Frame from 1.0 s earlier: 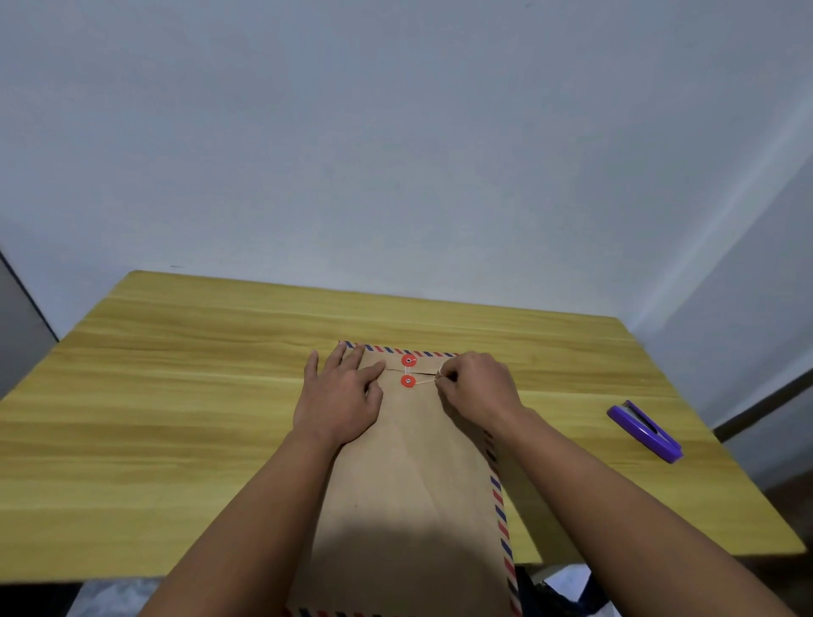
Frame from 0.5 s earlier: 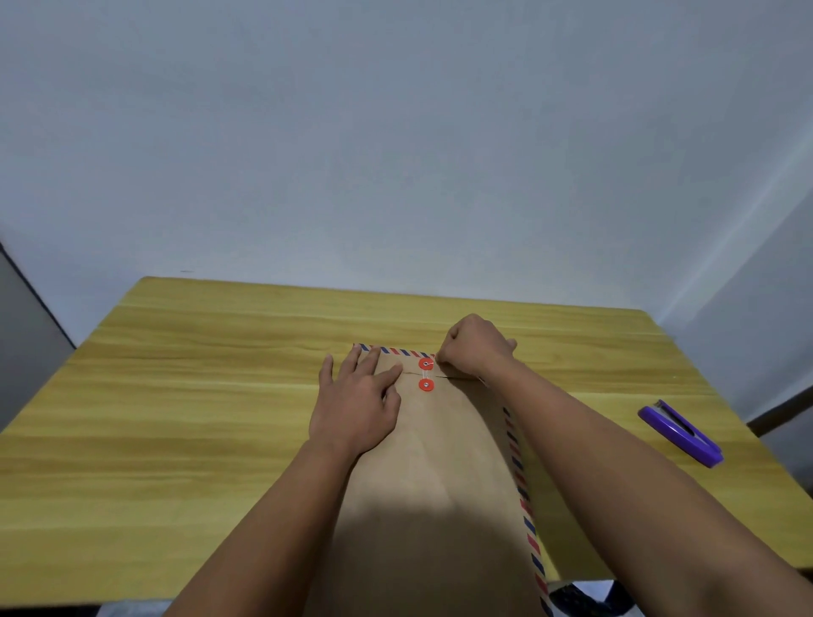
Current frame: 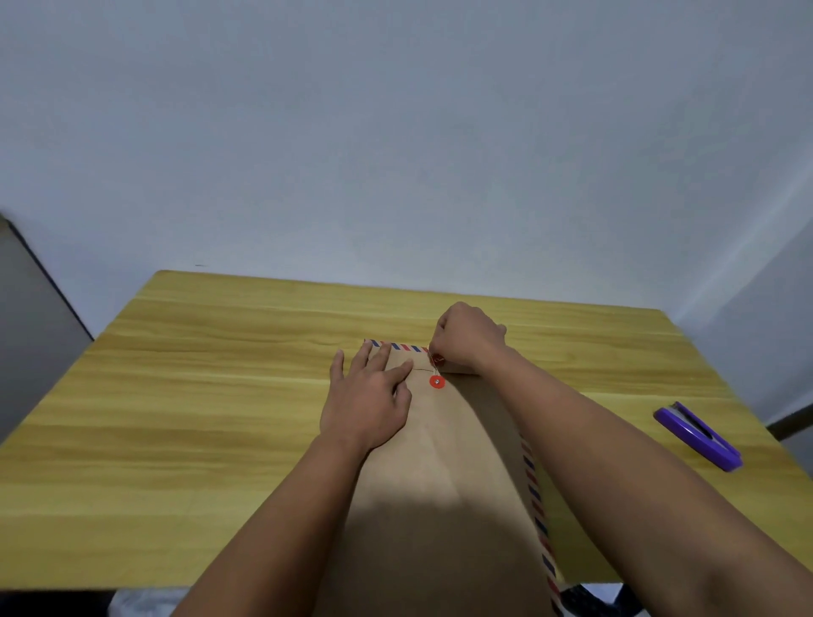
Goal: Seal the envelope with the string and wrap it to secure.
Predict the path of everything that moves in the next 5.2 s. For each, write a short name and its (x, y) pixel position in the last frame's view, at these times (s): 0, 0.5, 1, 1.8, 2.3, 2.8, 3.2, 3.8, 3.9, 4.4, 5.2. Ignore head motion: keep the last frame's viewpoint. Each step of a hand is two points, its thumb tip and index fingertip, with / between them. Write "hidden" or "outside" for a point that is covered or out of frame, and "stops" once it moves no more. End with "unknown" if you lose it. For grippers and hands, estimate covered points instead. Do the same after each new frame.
brown airmail envelope: (441, 467) (441, 467) (441, 467) (441, 467) (441, 467) (441, 467) (441, 467) (441, 467) (441, 467) (441, 467) (463, 475)
thin white envelope string: (434, 369) (454, 365) (451, 370) (445, 379) hidden hidden hidden (433, 366) (432, 366) (428, 364) hidden
left hand: (401, 384)/(409, 359) (401, 384)/(409, 358) (400, 383)/(410, 360) (401, 382)/(409, 357) (401, 384)/(410, 359) (400, 383)/(410, 360) (400, 382)/(410, 358) (401, 381)/(410, 356) (401, 382)/(411, 357) (401, 382)/(410, 357) (475, 395)/(446, 360)
right hand: (444, 350)/(442, 348) (466, 355)/(471, 357) (436, 345)/(431, 357) (463, 387)/(464, 400) (432, 384)/(439, 393) (427, 360)/(434, 368) (421, 354)/(430, 355) (423, 350)/(434, 354) (424, 347)/(441, 352) (488, 360)/(505, 372) (532, 416)/(539, 424)

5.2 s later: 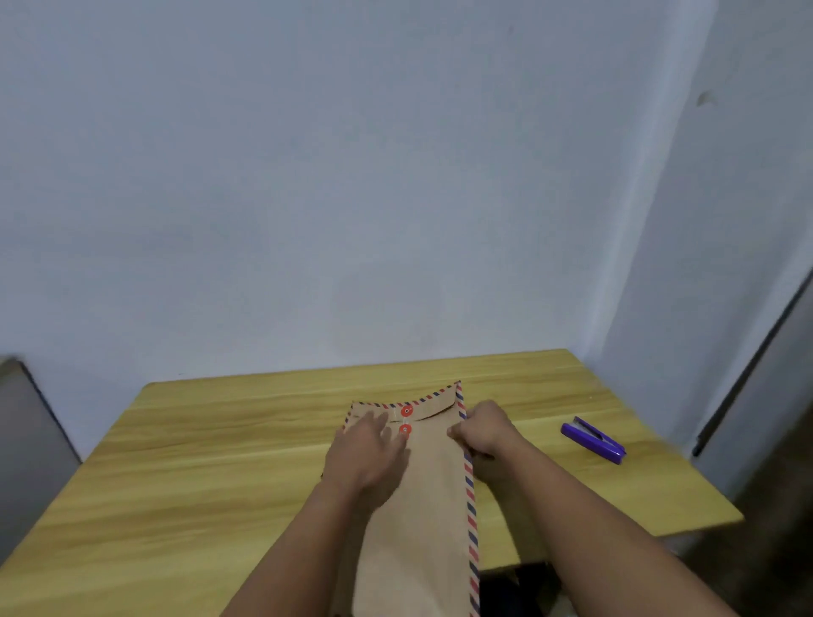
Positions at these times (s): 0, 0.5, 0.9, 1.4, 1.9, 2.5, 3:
brown airmail envelope: (412, 506) (429, 322) (403, 386) (412, 483) (403, 445) stops
left hand: (405, 433)/(385, 412) (401, 361)/(417, 337) (337, 339)/(346, 306) (385, 459)/(366, 435) (381, 429)/(365, 405) stops
right hand: (455, 443)/(460, 448) (433, 299)/(433, 320) (461, 358)/(493, 344) (433, 441)/(456, 420) (421, 418)/(442, 397) (418, 413)/(438, 393) (419, 409)/(443, 384)

